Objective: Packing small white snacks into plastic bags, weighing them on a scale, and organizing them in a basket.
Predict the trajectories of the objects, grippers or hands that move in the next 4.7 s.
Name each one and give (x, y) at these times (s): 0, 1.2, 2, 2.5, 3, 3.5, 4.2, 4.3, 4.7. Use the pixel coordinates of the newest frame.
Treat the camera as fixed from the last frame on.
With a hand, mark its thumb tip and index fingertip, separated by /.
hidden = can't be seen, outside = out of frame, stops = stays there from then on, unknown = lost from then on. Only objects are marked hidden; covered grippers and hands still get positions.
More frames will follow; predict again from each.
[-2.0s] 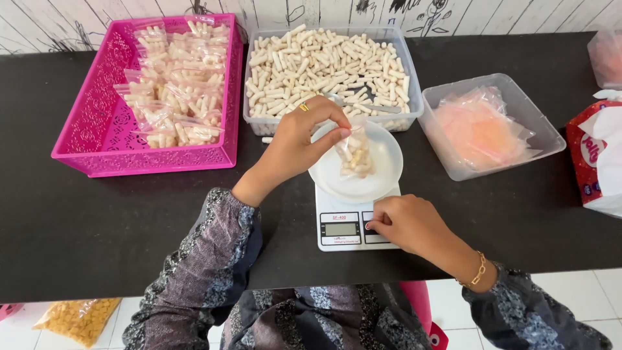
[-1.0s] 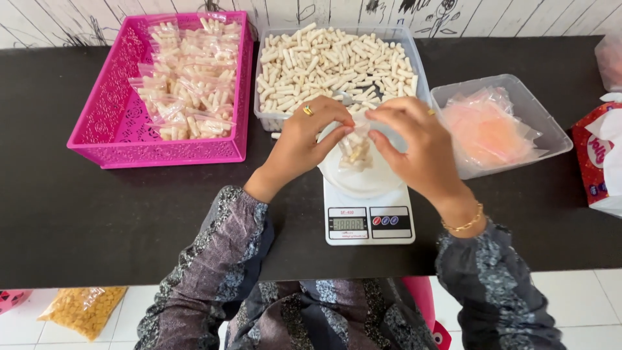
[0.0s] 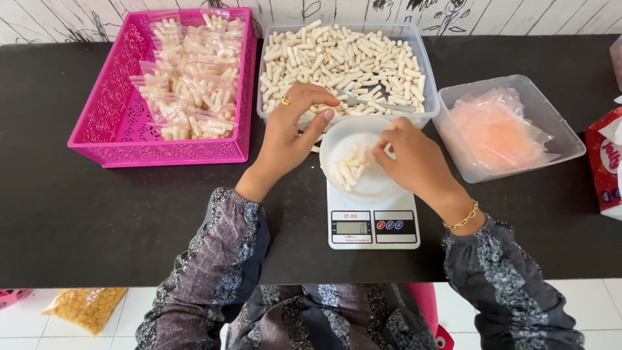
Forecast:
small clear zip bag of white snacks: (354, 167) (367, 163) (379, 144) (372, 148) (370, 151) (370, 159) (366, 162) (366, 163) (370, 153)
left hand: (329, 112)/(337, 103) (372, 178)/(358, 137) (394, 163)/(381, 132) (399, 172)/(384, 136) (394, 172)/(373, 147) (395, 172)/(386, 141) (363, 149)/(377, 110) (363, 148)/(378, 109) (378, 136)/(386, 133)
right hand: (375, 151)/(381, 156) (400, 139)/(396, 137) (391, 131)/(386, 122) (380, 144)/(383, 128) (381, 143)/(373, 131) (383, 154)/(380, 149) (370, 168)/(376, 142) (374, 156)/(377, 148) (390, 134)/(388, 136)

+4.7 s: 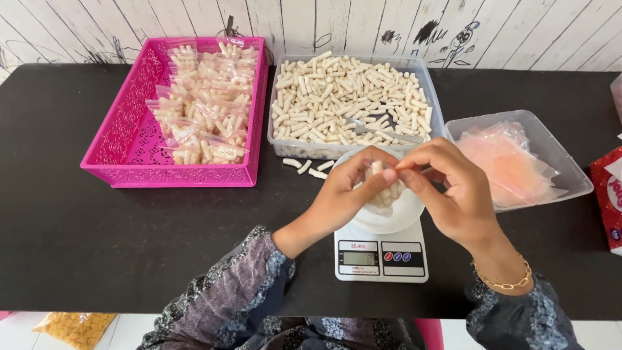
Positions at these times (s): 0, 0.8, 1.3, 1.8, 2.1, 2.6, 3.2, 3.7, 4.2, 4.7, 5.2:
small clear zip bag of white snacks: (383, 189) (382, 152) (380, 116) (366, 118) (367, 116) (373, 119) (374, 130) (357, 135) (173, 102) (166, 127) (161, 129)
left hand: (391, 173)/(399, 169) (378, 132)/(384, 127) (378, 94)/(388, 90) (365, 90)/(377, 93) (368, 87)/(382, 90) (373, 93)/(382, 91) (382, 114)/(383, 108) (365, 114)/(365, 113) (128, 63)/(142, 52) (153, 136)/(147, 124) (143, 125)/(134, 126)
right hand: (403, 171)/(400, 173) (412, 128)/(415, 141) (397, 113)/(400, 115) (382, 107)/(381, 99) (389, 102)/(377, 96) (392, 100)/(384, 95) (387, 118)/(385, 117) (370, 121)/(375, 115) (175, 83)/(174, 83) (174, 121)/(178, 123) (208, 91)/(217, 95)

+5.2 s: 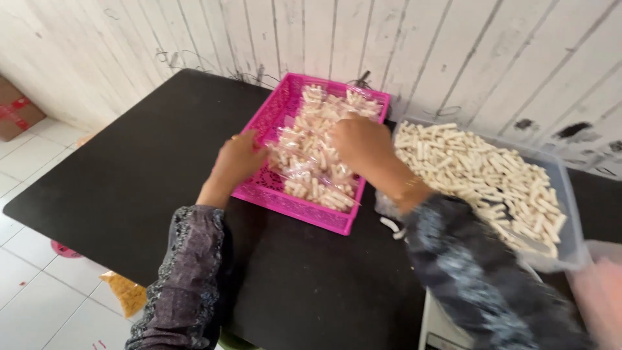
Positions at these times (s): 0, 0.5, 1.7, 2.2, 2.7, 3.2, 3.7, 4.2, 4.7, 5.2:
small clear zip bag of white snacks: hidden hidden (576, 201) (557, 189) (547, 206) (533, 196) (535, 203) (528, 202) (515, 211) (515, 192)
left hand: (268, 150)/(259, 147) (362, 152)/(374, 151) (582, 206)/(578, 196) (555, 209)/(573, 170) (558, 211)/(553, 205) (532, 207)/(541, 183) (529, 207)/(558, 189) (504, 191)/(528, 177) (533, 234)/(538, 189) (517, 201)/(522, 173)
right hand: (337, 138)/(342, 142) (597, 242)/(606, 208) (577, 196)/(576, 196) (538, 212)/(562, 211) (521, 217)/(545, 211) (509, 217)/(524, 208) (546, 200)/(534, 200) (537, 200)/(552, 199) (521, 205)/(523, 195) (497, 206)/(501, 189)

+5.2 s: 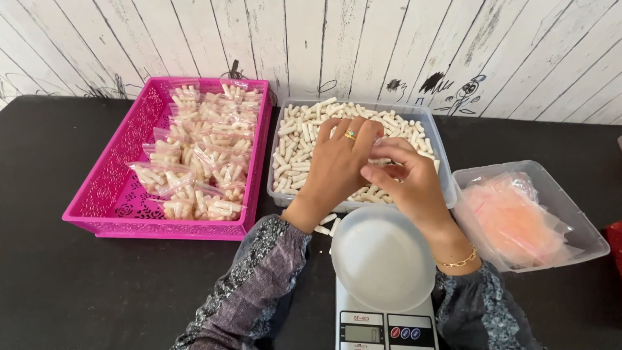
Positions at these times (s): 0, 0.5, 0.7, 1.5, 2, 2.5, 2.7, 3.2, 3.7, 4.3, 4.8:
small clear zip bag of white snacks: (377, 154) (351, 149) (345, 150) (346, 151) (345, 150) (343, 150) (344, 152) (342, 147) stops
metal spoon: hidden (383, 186) (383, 186) (392, 166) (388, 173) (417, 141) (395, 139) (376, 131) (389, 108) (388, 173) (390, 127)
left hand: (386, 160)/(378, 134) (377, 163)/(351, 132) (369, 163)/(344, 137) (370, 166)/(344, 138) (368, 163)/(343, 137) (368, 159)/(344, 140) (369, 161)/(347, 144) (369, 161)/(341, 144) (367, 158)/(338, 140) stops
right hand: (361, 172)/(364, 154) (393, 154)/(404, 155) (403, 191)/(408, 192) (414, 163)/(410, 160) (395, 176)/(393, 176) (445, 136)/(443, 149) (423, 130)/(424, 143) (407, 119)/(411, 133) (424, 108)/(425, 106) (393, 170)/(395, 171) (410, 122)/(421, 124)

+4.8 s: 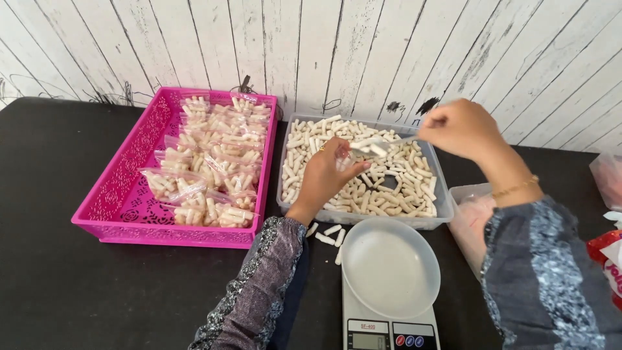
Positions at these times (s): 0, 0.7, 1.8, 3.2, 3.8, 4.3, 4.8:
metal spoon: (397, 142) (380, 129) (412, 148) (401, 140) (387, 176) (399, 143) (369, 142)
right hand: (414, 139)/(423, 141) (409, 120)/(411, 134) (433, 149)/(434, 150) (426, 139)/(428, 146) (402, 177)/(403, 177) (429, 144)/(423, 157) (395, 148)/(392, 149)

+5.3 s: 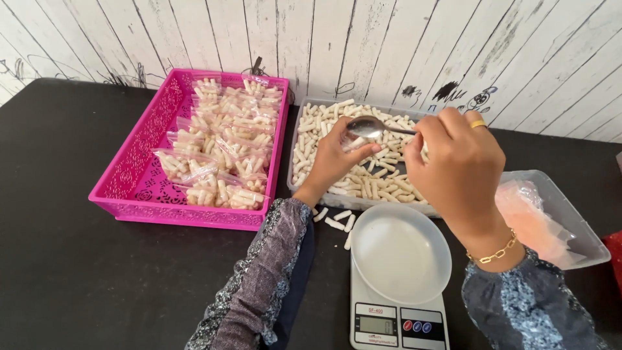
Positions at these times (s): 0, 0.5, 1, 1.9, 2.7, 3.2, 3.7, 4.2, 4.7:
small clear zip bag of white snacks: (354, 143) (347, 150) (355, 147) (409, 188) (383, 247) (382, 257) (382, 257) (404, 221) (401, 221)
metal spoon: (391, 129) (415, 144) (398, 181) hidden (411, 193) stops
left hand: (386, 149)/(366, 127) (348, 135)/(361, 127) (367, 133)/(363, 104) (431, 214)/(414, 144) (387, 185)/(391, 167) (385, 183)/(390, 174) (389, 178)/(393, 170) (405, 219)/(404, 209) (410, 208)/(412, 196)
right hand: (425, 137)/(424, 136) (450, 151)/(441, 153) (419, 184)/(413, 185) (421, 186)/(419, 179) (406, 232)/(399, 228) (412, 220)/(409, 214) (393, 228)/(397, 235) (416, 218)/(423, 219) (421, 206)/(423, 208)

